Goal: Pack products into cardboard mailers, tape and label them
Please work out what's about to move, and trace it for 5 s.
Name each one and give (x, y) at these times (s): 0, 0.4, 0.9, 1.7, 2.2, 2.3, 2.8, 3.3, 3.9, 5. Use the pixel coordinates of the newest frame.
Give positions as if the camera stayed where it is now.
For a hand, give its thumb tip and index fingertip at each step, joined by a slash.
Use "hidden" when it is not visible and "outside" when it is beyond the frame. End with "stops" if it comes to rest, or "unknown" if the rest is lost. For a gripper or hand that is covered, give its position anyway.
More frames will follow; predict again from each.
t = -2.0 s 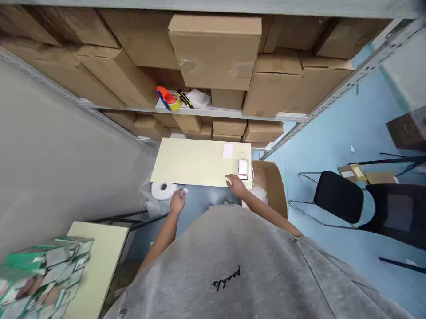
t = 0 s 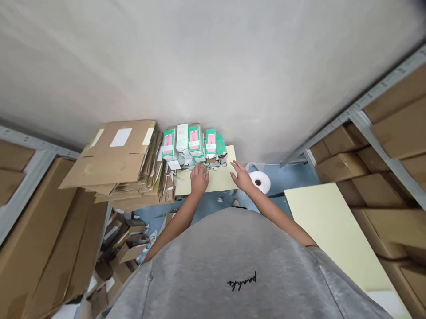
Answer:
green product box with pink picture: (194, 138) (194, 138) (206, 142) (240, 147) (292, 195) (297, 205) (307, 213) (316, 215) (318, 215) (317, 211)
pale green bottle: hidden hidden hidden hidden hidden hidden hidden (345, 218) (344, 216) (335, 212)
left hand: (207, 172)/(205, 164) (194, 150)/(189, 144) (197, 148)/(193, 144) (224, 155)/(223, 142) (293, 209)/(305, 195) (307, 221)/(318, 209) (336, 228)/(339, 213) unknown
right hand: (232, 173)/(229, 163) (197, 146)/(197, 141) (199, 144)/(202, 143) (228, 152)/(236, 141) (296, 205)/(311, 203) (318, 221)/(333, 220) (342, 227)/(348, 223) (351, 223)/(349, 218) (341, 219)/(353, 214) (331, 215)/(334, 212)

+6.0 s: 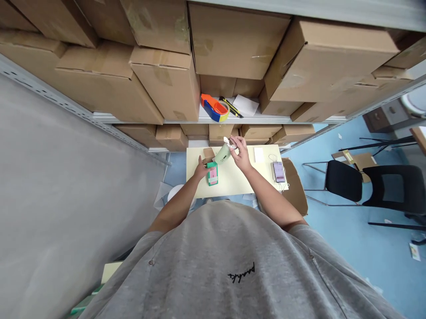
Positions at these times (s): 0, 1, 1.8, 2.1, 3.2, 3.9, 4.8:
pale green bottle: (223, 154) (232, 153) (231, 157) (231, 157) (231, 161) (228, 159) (211, 155)
left hand: (215, 168)/(202, 155) (230, 154)/(231, 148) (227, 154)/(227, 152) (228, 154)/(227, 151) (229, 159)/(229, 153) (230, 162)/(225, 154) (214, 161)/(200, 143)
right hand: (230, 148)/(229, 137) (237, 144)/(236, 133) (238, 152)/(236, 140) (236, 155)/(237, 140) (234, 153)/(236, 143) (228, 156)/(232, 144) (211, 154)/(213, 141)

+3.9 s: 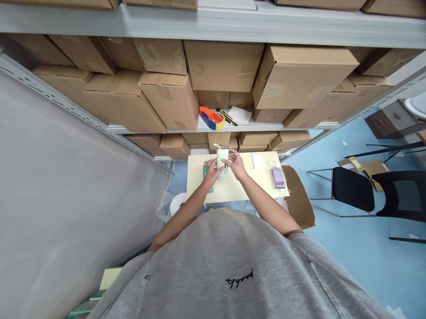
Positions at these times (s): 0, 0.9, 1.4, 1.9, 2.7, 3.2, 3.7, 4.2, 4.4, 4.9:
pale green bottle: (222, 163) (208, 159) (208, 152) (208, 152) (207, 162) (207, 168) (211, 170) hidden hidden hidden
left hand: (224, 166)/(221, 158) (211, 165)/(198, 148) (212, 175)/(200, 169) (211, 177)/(203, 169) (211, 179)/(203, 169) (211, 175)/(203, 166) (214, 177)/(209, 168) (210, 174)/(207, 170) stops
right hand: (222, 159)/(227, 149) (207, 158)/(209, 147) (207, 149)/(213, 139) (207, 148)/(214, 138) (207, 163)/(210, 151) (210, 172)/(208, 167) (210, 169)/(219, 153) (212, 166)/(210, 161) (212, 167)/(210, 162) (212, 169)/(210, 166)

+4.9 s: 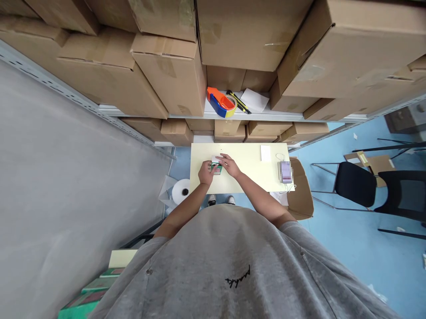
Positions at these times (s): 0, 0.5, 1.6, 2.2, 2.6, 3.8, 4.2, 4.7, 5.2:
right hand: (219, 161)/(216, 157) (219, 166)/(216, 159) (215, 180)/(216, 163) (215, 171)/(217, 160) (217, 167)/(218, 155) (212, 161)/(210, 156) (213, 165)/(210, 156) (212, 165)/(220, 150) (215, 166)/(212, 167)

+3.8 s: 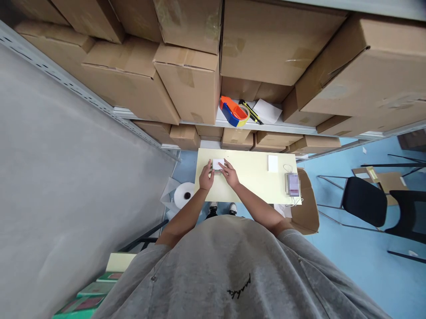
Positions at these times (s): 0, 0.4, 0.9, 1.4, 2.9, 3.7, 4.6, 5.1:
left hand: (214, 170)/(212, 162) (216, 172)/(216, 164) (220, 172)/(207, 158) (205, 178)/(205, 172) outside outside unknown
right hand: (220, 169)/(218, 164) (221, 173)/(218, 163) (219, 173)/(229, 158) (223, 175)/(219, 175) outside outside unknown

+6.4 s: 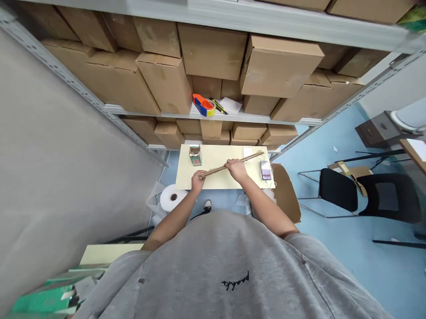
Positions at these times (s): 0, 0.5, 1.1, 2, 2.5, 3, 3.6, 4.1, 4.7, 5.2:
brown cardboard mailer with white label: (225, 167) (224, 154) (232, 157) (232, 155) (233, 154) (235, 154) (235, 155) stops
left hand: (206, 175)/(207, 173) (207, 161)/(205, 162) (208, 160)/(207, 162) (217, 157)/(212, 150) (211, 155)/(211, 148) (224, 161)/(224, 155) (223, 157)/(221, 157) (225, 158)/(219, 150) (220, 163)/(226, 158) (225, 168)/(225, 145)
right hand: (229, 167)/(225, 168) (230, 156)/(230, 150) (256, 148)/(265, 149) (247, 152)/(246, 146) (247, 144)/(251, 147) (247, 142)/(249, 144) (252, 143)/(250, 144) (252, 144)/(250, 145) (253, 142)/(251, 143) (247, 150)/(250, 147)

